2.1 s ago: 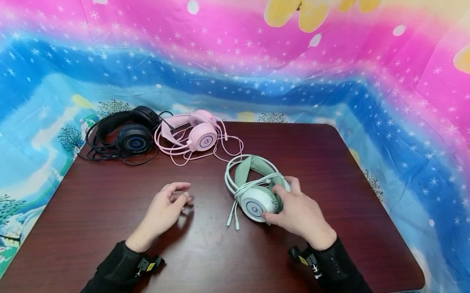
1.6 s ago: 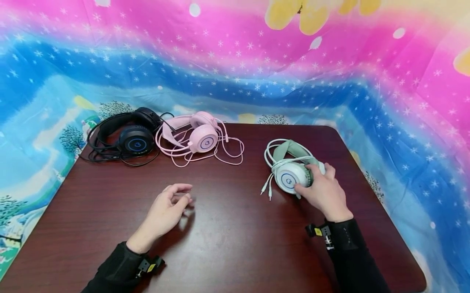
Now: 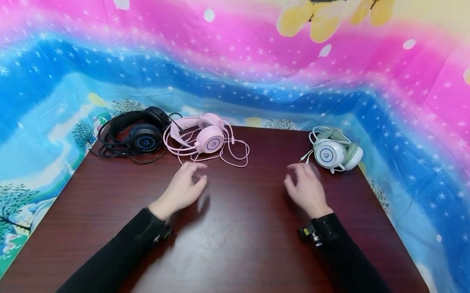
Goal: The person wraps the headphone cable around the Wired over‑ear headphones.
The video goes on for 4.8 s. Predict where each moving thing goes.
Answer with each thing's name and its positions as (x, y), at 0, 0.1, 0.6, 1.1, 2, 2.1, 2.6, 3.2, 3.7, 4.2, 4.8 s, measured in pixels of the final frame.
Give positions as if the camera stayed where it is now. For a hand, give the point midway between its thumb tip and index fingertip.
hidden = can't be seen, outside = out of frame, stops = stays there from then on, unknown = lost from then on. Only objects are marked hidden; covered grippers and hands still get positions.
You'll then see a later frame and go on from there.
pink wired over-ear headphones: (200, 137) (200, 137) (200, 135) (208, 146) (217, 187) (218, 188) (218, 187) (220, 188) (220, 187) (216, 182) (227, 176)
left hand: (205, 171) (207, 159) (205, 143) (212, 159) (222, 205) (213, 192) (184, 186) (190, 179) (190, 168) (179, 165) (184, 162)
right hand: (292, 170) (278, 178) (260, 192) (272, 184) (277, 181) (278, 181) (278, 184) (266, 197) (257, 205) (262, 210) (257, 192)

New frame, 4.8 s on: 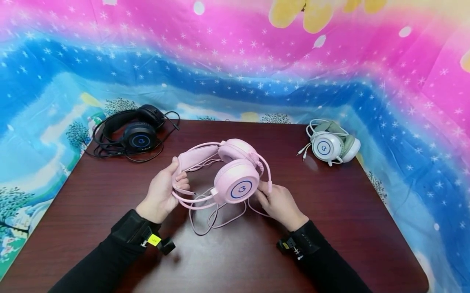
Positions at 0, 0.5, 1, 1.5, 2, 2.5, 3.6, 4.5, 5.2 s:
pink wired over-ear headphones: (222, 173) (230, 164) (216, 156) (203, 162) (203, 172) (199, 172) (226, 198) (227, 166) (218, 160)
left hand: (178, 161) (184, 163) (169, 145) (164, 137) (168, 136) (166, 136) (192, 163) (181, 156) (172, 153)
right hand: (253, 188) (232, 189) (224, 212) (235, 211) (263, 196) (273, 181) (249, 163) (246, 181) (229, 192)

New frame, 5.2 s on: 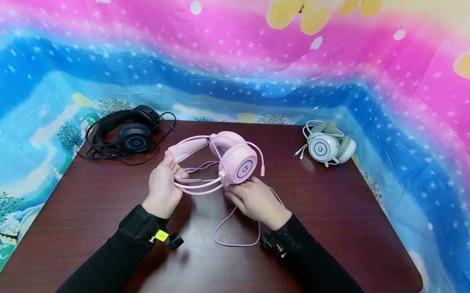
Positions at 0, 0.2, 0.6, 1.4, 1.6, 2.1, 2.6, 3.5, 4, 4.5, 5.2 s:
pink wired over-ear headphones: (216, 161) (214, 161) (207, 157) (193, 151) (186, 148) (183, 150) (197, 164) (220, 208) (223, 196) (219, 165) (210, 154)
left hand: (169, 155) (165, 156) (160, 154) (149, 144) (140, 140) (136, 133) (161, 139) (190, 168) (185, 162) (171, 152) (159, 149)
right hand: (227, 193) (223, 195) (223, 199) (225, 211) (231, 213) (256, 191) (262, 164) (246, 161) (242, 174) (235, 191) (238, 182)

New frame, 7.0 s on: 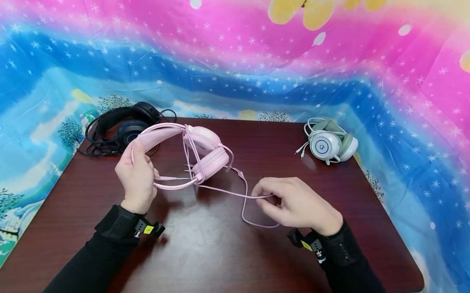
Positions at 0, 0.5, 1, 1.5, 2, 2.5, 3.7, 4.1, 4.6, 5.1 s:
pink wired over-ear headphones: (188, 155) (202, 170) (216, 198) (223, 211) (223, 203) (225, 165) (215, 162) (200, 155) (193, 159) (200, 167)
left hand: (145, 142) (163, 146) (190, 161) (194, 169) (187, 163) (174, 153) (161, 153) (153, 140) (151, 138) (162, 143)
right hand: (257, 202) (263, 176) (252, 169) (247, 170) (243, 181) (235, 191) (219, 208) (220, 207) (240, 206) (258, 197)

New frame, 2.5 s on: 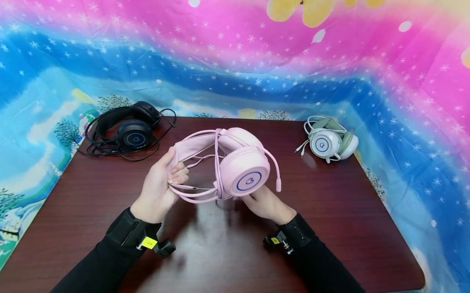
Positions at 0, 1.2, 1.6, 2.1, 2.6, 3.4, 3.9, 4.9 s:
pink wired over-ear headphones: (224, 164) (214, 161) (199, 154) (193, 158) (199, 166) (215, 188) (216, 196) (227, 214)
left hand: (173, 152) (160, 153) (152, 140) (150, 138) (161, 143) (187, 154) (189, 159) (193, 170)
right hand: (234, 190) (218, 207) (219, 206) (240, 205) (257, 196) (260, 175) (266, 164) (250, 168)

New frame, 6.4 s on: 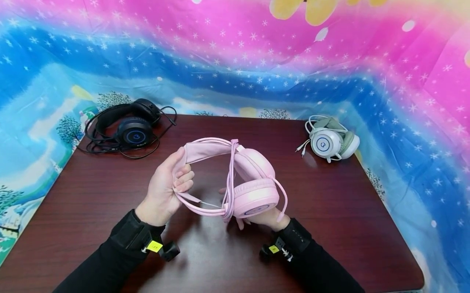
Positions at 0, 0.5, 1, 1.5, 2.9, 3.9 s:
pink wired over-ear headphones: (231, 180) (228, 171) (225, 164) (229, 169) (220, 179) (223, 172)
left hand: (182, 152) (179, 156) (179, 153) (192, 160) (187, 170) unknown
right hand: (224, 203) (224, 206) (225, 203) (227, 195) (230, 185) (234, 187)

